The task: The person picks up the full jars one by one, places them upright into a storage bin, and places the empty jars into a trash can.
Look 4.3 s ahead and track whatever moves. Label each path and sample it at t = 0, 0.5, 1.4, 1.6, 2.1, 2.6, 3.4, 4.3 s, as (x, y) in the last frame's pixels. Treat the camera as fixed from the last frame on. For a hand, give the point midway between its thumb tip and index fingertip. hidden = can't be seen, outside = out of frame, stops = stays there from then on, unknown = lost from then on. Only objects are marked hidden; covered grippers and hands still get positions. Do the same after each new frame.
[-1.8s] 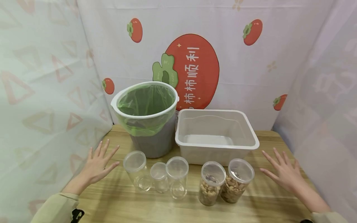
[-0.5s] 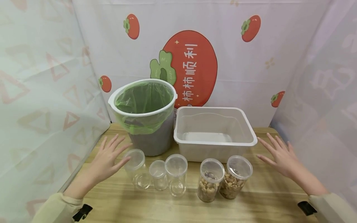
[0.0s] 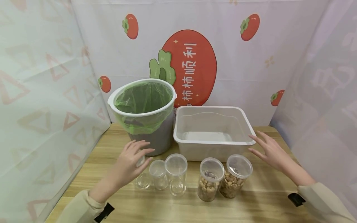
clear lidded jar of nuts: (210, 180) (210, 180) (210, 180) (210, 180) (209, 181) (209, 171) (212, 145) (201, 114)
left hand: (152, 156) (187, 164) (220, 175) (222, 176) (221, 174) (220, 159) (224, 126) (212, 97)

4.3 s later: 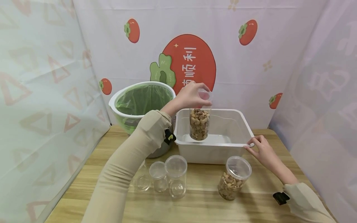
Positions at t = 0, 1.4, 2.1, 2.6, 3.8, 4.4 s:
clear lidded jar of nuts: (200, 116) (190, 132) stops
left hand: (211, 99) (198, 125) (197, 132) (196, 130) (223, 140) (238, 161)

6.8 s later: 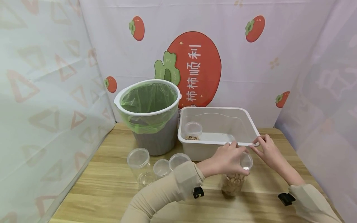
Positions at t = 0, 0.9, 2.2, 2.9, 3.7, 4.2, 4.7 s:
clear lidded jar of nuts: (236, 174) (231, 153) (218, 117) (215, 127) (213, 132) stops
left hand: (250, 164) (246, 141) (228, 98) (226, 115) (223, 127) (220, 132) (219, 133)

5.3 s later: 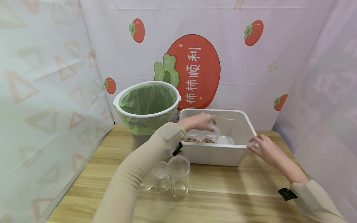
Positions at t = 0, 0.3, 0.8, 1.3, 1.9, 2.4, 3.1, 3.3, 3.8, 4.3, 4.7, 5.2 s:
tall empty clear jar: (180, 177) (180, 177) (180, 177) (180, 177) (180, 177) (180, 177) (180, 177) (180, 176) (180, 176) (186, 163) (193, 151) (198, 139)
left hand: (216, 129) (211, 126) (190, 123) (165, 119) (137, 115) (131, 115) stops
right hand: (251, 146) (244, 143) (224, 141) (203, 146) (187, 154) (179, 161) (173, 171) (173, 172) (175, 169) (185, 154) (196, 139) (206, 124)

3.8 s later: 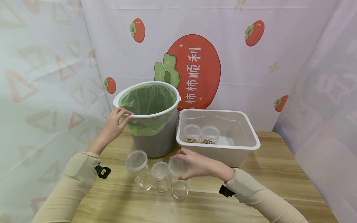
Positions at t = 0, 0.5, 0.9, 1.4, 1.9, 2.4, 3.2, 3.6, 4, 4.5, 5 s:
tall empty clear jar: (179, 177) (186, 164) (192, 152) (197, 140) (195, 124) (190, 103) (176, 87) (172, 90) (167, 95) (163, 100) hidden
right hand: (174, 170) (184, 155) (195, 140) (206, 125) (212, 109) (213, 89) (192, 73) (182, 75) (174, 80) (165, 88) (163, 99)

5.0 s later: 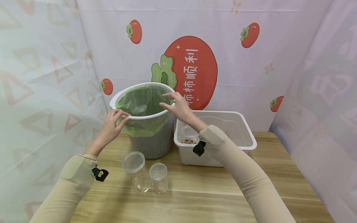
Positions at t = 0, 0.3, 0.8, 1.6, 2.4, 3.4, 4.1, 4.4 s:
right hand: (161, 100) (161, 107) (160, 123) (156, 154) (153, 170) (153, 175) (158, 172) (160, 170)

